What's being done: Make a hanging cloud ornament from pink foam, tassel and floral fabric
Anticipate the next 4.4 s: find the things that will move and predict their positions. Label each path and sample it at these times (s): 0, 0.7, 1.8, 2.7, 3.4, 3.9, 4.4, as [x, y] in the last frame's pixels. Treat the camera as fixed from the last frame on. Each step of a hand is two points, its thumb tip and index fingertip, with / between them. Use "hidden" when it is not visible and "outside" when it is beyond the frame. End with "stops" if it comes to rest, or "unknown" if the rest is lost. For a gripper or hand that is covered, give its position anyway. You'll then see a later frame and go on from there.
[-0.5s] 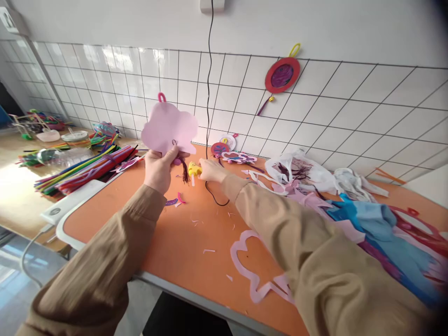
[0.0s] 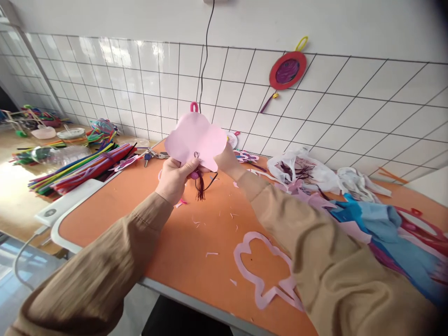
pink foam cloud with hanging loop: [196, 141] [224, 159] [223, 160] [222, 160] [228, 167] [229, 170] [223, 162]
dark purple tassel with bead: [199, 185] [221, 204] [221, 206] [218, 202] [220, 209] [221, 211] [218, 204]
left hand: [206, 159]/[200, 163] [234, 183]/[222, 188] [237, 188]/[223, 192] [229, 180]/[222, 186] [238, 189]/[229, 193] [237, 191]/[229, 195] [231, 181]/[223, 188]

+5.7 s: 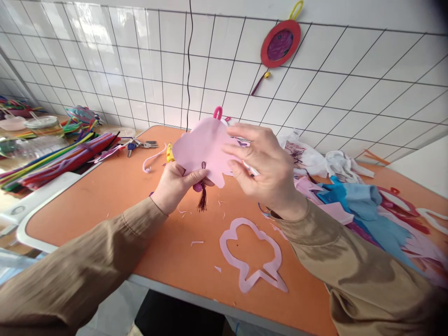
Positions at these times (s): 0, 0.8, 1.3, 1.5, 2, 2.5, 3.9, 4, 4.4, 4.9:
pink foam cloud with hanging loop: [205, 148] [211, 154] [215, 148] [225, 139] [213, 153] [213, 153] [207, 148] [209, 148] [211, 149] [201, 146]
dark purple tassel with bead: [202, 195] [203, 198] [209, 187] [212, 182] [207, 194] [209, 192] [199, 184] [202, 186] [207, 191] [204, 186]
left hand: [215, 171]/[209, 178] [214, 173]/[209, 182] [205, 163]/[204, 171] [195, 157]/[193, 163] [212, 169]/[209, 170] [205, 160]/[203, 173] [205, 159]/[198, 176] [206, 160]/[199, 180] [209, 164]/[203, 178] [197, 156]/[197, 164]
right hand: [233, 156]/[218, 153] [223, 159]/[221, 145] [230, 154]/[229, 138] [240, 148]/[240, 129] [227, 158]/[226, 142] [228, 158]/[225, 141] [209, 173]/[222, 181] [209, 172]/[224, 181] [212, 169]/[227, 181] [206, 179]/[204, 181]

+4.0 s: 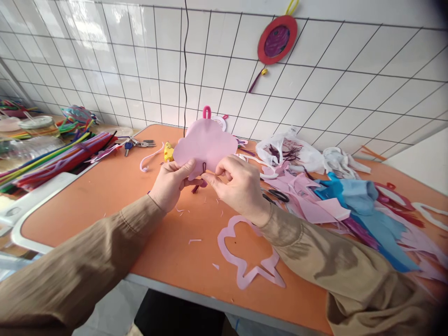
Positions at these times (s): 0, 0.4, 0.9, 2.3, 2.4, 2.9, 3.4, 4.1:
pink foam cloud with hanging loop: [205, 146] [207, 147] [197, 144] [204, 144] [204, 144] [195, 143] [204, 144] [200, 154]
dark purple tassel with bead: [199, 184] [204, 189] [201, 184] [207, 188] [206, 190] [208, 188] [210, 184] [212, 175]
left hand: [202, 158]/[195, 178] [205, 162]/[200, 176] [193, 154]/[194, 162] [199, 158]/[201, 168] [199, 159]/[200, 168] [196, 155]/[195, 167] [202, 159]/[200, 168] [209, 167]/[198, 175]
right hand: [205, 170]/[221, 179] [209, 167]/[223, 179] [203, 177]/[201, 179] [204, 179]/[205, 188] [202, 179]/[206, 190] [208, 176]/[211, 185] [208, 170]/[214, 184] [213, 173]/[219, 187]

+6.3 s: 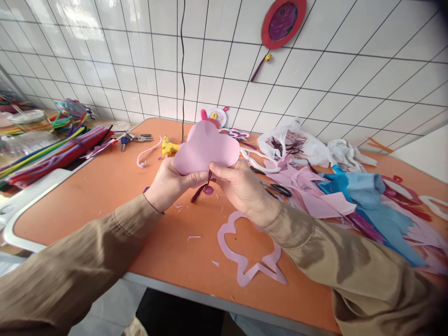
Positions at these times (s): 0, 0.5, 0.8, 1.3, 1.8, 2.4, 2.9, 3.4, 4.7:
dark purple tassel with bead: [204, 190] [201, 190] [201, 186] [195, 184] [197, 191] [198, 189] [197, 194] [200, 190] [204, 192]
left hand: [221, 176]/[201, 176] [209, 164]/[202, 170] [207, 160]/[203, 172] [203, 155]/[200, 170] [207, 164]/[205, 174] [219, 179]/[207, 178] [214, 182]/[204, 187] [212, 164]/[208, 180] [213, 165]/[208, 183]
right hand: [205, 161]/[203, 158] [215, 152]/[204, 151] [215, 152]/[206, 152] [218, 149]/[218, 171] [218, 151]/[221, 173] [204, 166]/[212, 175] [204, 167]/[209, 164] [205, 162]/[206, 168] [203, 169]/[209, 172]

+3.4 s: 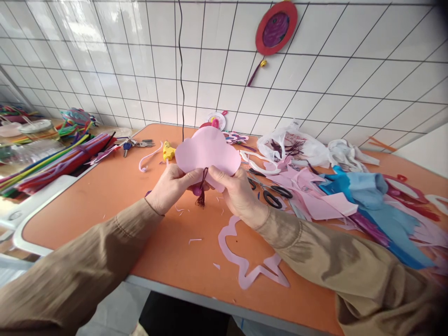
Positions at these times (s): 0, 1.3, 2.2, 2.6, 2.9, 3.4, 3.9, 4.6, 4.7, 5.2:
pink foam cloud with hanging loop: [208, 155] [208, 154] [209, 154] [208, 153] [209, 155] [209, 151] [214, 145] [197, 152] [199, 153] [222, 145]
dark purple tassel with bead: [200, 193] [204, 195] [207, 196] [204, 195] [206, 196] [203, 193] [206, 173] [191, 189] [195, 193] [226, 182]
left hand: [211, 168]/[207, 183] [211, 169]/[208, 186] [214, 169]/[206, 186] [211, 167]/[210, 182] [214, 171]/[209, 184] [208, 169]/[206, 183] [191, 160]/[192, 165] [196, 161]/[193, 163] [198, 162]/[196, 165] [199, 160]/[206, 166]
right hand: [204, 166]/[205, 171] [203, 172]/[209, 176] [203, 171]/[208, 177] [209, 165]/[210, 178] [206, 168]/[209, 175] [217, 152]/[220, 169] [220, 147]/[229, 167] [223, 142]/[221, 135] [215, 145]/[221, 149] [236, 132]/[255, 149]

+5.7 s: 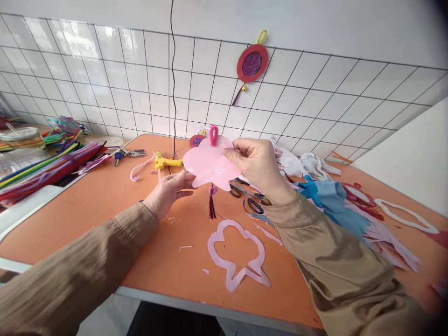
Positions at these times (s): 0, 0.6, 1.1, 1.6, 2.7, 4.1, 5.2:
pink foam cloud with hanging loop: [211, 162] [205, 166] [205, 166] [202, 170] [155, 148] [194, 199] [196, 190]
dark purple tassel with bead: [212, 200] [195, 202] [189, 204] [189, 205] [165, 179] [174, 228] [176, 225]
left hand: [189, 167]/[194, 179] [200, 185]/[204, 190] [201, 186]/[201, 193] [196, 180]/[201, 192] [163, 155]/[160, 154] [194, 191]/[195, 192] [196, 189]/[193, 186]
right hand: [221, 149]/[238, 164] [216, 154]/[234, 165] [216, 154]/[231, 166] [211, 158]/[229, 169] [191, 206]/[185, 206] [225, 158]/[229, 161] [212, 160]/[213, 162]

